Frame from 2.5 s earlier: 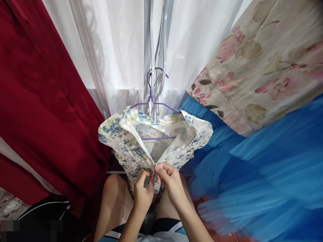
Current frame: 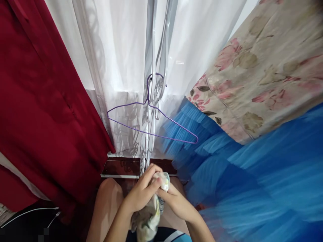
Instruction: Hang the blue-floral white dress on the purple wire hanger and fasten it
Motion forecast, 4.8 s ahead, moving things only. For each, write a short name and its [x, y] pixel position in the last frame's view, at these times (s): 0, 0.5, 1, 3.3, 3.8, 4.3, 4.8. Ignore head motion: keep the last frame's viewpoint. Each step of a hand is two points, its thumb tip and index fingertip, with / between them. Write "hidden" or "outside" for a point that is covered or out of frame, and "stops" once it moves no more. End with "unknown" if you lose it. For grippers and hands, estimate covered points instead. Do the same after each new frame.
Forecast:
blue-floral white dress: [151, 210] [177, 174] [155, 160] [86, 184] [140, 147] [148, 159] [139, 151]
purple wire hanger: [149, 114] [149, 114] [149, 114] [136, 136] [173, 107] [163, 108] [163, 104]
left hand: [163, 180]/[166, 179] [151, 187]/[146, 191] [109, 154]/[113, 155] [149, 129]/[161, 132] unknown
right hand: [154, 188]/[148, 183] [202, 129]/[204, 127] [168, 122]/[168, 123] [160, 166]/[168, 133] [194, 145]/[199, 121] [185, 139]/[188, 111] [174, 149]/[176, 138]

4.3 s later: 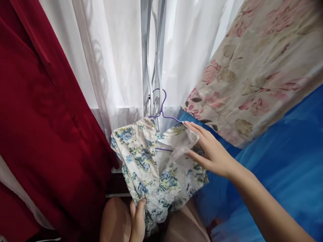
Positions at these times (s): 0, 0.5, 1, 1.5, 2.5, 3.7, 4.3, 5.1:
blue-floral white dress: [154, 171] [144, 165] [150, 168] [149, 169] [146, 165] [146, 161] [154, 156] [161, 169]
left hand: [142, 198]/[139, 195] [139, 203]/[136, 199] [136, 199]/[136, 196] [132, 196]/[130, 194] [131, 194]/[130, 191] [133, 195]/[130, 192] [158, 193]/[160, 198] [160, 151]/[165, 140]
right hand: [185, 149]/[184, 124] [176, 160]/[177, 148] [157, 160]/[150, 146] [175, 154]/[174, 149] [175, 121]/[173, 123] [161, 179]/[162, 186] [165, 188]/[163, 190] [175, 134]/[172, 134]

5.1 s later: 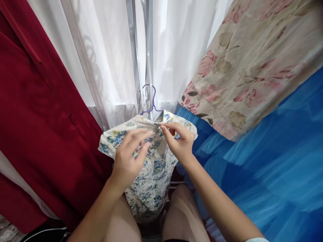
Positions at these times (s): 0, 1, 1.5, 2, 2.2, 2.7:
blue-floral white dress: [149, 161] [148, 152] [161, 167] [147, 213] [145, 208] [179, 204]
left hand: [147, 144]/[152, 133] [119, 114]/[118, 115] [123, 154]/[122, 158] [166, 179]/[171, 179] [152, 175]/[155, 173] [146, 202]/[142, 204]
right hand: [163, 127]/[161, 127] [160, 155]/[157, 153] [183, 166]/[183, 166] [156, 204]/[149, 189] [150, 198]/[145, 203] [199, 170]/[193, 171]

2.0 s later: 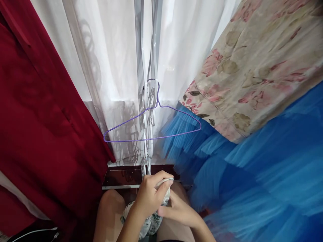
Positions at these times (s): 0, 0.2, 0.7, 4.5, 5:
blue-floral white dress: [149, 218] [147, 213] [182, 208] [134, 169] [138, 167]
left hand: [170, 182]/[174, 182] [154, 177]/[157, 175] [146, 205]/[142, 207] unknown
right hand: [159, 210]/[150, 192] [152, 203]/[147, 207] [204, 173]/[198, 174] [153, 192]/[154, 189] [149, 187]/[155, 201]

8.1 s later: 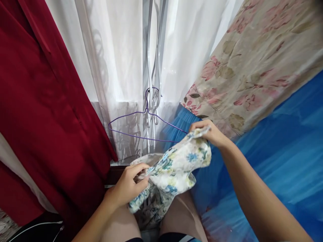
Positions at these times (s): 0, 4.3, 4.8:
blue-floral white dress: [167, 175] [145, 157] [150, 169]
purple wire hanger: [147, 122] [162, 110] [160, 117]
right hand: [191, 136]/[193, 138] [179, 136]/[182, 111] [166, 154]/[159, 133]

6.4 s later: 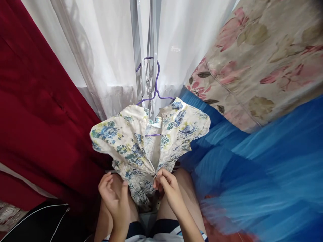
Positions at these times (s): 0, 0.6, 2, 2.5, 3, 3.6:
blue-floral white dress: [149, 151] [148, 144] [160, 146] [172, 159] [178, 196] [163, 211]
left hand: [128, 180]/[117, 174] [150, 178]/[150, 185] [88, 121]/[92, 128] [141, 153]/[143, 159] [182, 187]/[185, 199] [142, 189]/[149, 190]
right hand: [158, 176]/[158, 184] [164, 150]/[162, 156] [165, 157]/[168, 167] [193, 167]/[194, 177] unknown

